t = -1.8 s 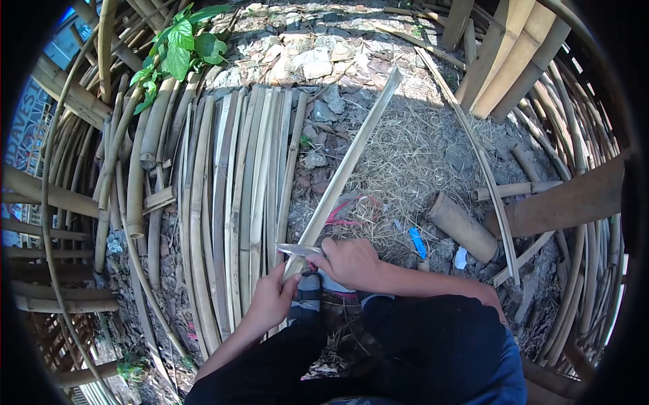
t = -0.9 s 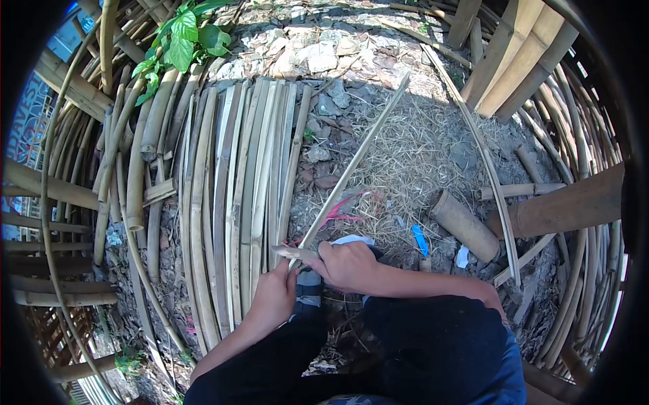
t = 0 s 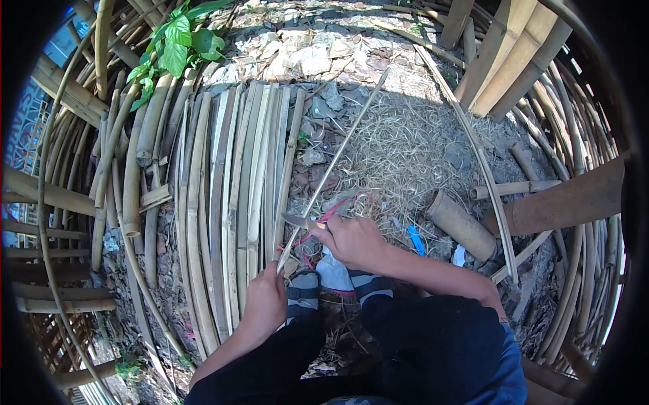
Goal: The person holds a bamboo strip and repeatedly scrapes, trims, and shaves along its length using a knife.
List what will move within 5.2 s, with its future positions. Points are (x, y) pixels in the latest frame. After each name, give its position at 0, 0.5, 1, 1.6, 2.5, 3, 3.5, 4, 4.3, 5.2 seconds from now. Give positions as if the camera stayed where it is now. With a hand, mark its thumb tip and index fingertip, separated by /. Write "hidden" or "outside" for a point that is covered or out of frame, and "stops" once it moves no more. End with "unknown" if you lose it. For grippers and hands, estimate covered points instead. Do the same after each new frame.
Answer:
long bamboo strip: (331, 168) (330, 171) (334, 179) (345, 183) (349, 192) (352, 191) (350, 194) (344, 189) (341, 187) (344, 194)
small knife with green handle: (311, 224) (339, 184) (349, 173) (336, 218) (369, 159) (387, 152) (384, 153) (378, 145) (361, 180) (356, 184)
left hand: (282, 272)/(278, 275) (281, 276)/(277, 279) (282, 281)/(279, 284) (288, 284)/(284, 288) (292, 291)/(285, 295) (293, 292)/(286, 296) (292, 295)/(285, 300) (288, 291)/(283, 296) (285, 292)/(281, 296) (286, 296)/(281, 301)
right hand: (317, 232)/(339, 231) (343, 190)/(361, 194) (349, 186)/(368, 190) (342, 219)/(359, 217) (376, 166)/(393, 180) (391, 160)/(402, 175) (385, 160)/(398, 171) (383, 150)/(396, 165) (364, 187)/(381, 191) (367, 182)/(382, 188)

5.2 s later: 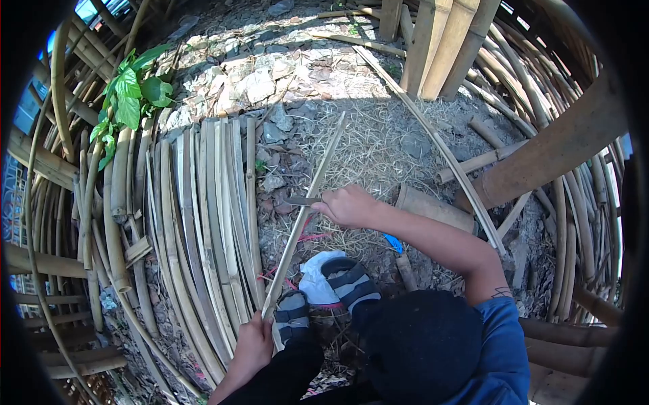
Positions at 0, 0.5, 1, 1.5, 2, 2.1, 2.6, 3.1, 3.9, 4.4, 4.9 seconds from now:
small knife with green handle: (311, 201) (350, 147) (354, 135) (356, 139) (366, 139) (368, 132) (353, 136) (352, 141) (333, 162) (347, 139) (351, 130)
right hand: (320, 197)/(339, 199) (343, 163)/(363, 172) (351, 145)/(369, 161) (358, 145)/(376, 151) (367, 141)/(367, 153) (370, 136)/(365, 151) (358, 143)/(364, 153) (357, 146)/(374, 149) (340, 168)/(356, 168) (349, 147)/(364, 152) (353, 139)/(359, 152)

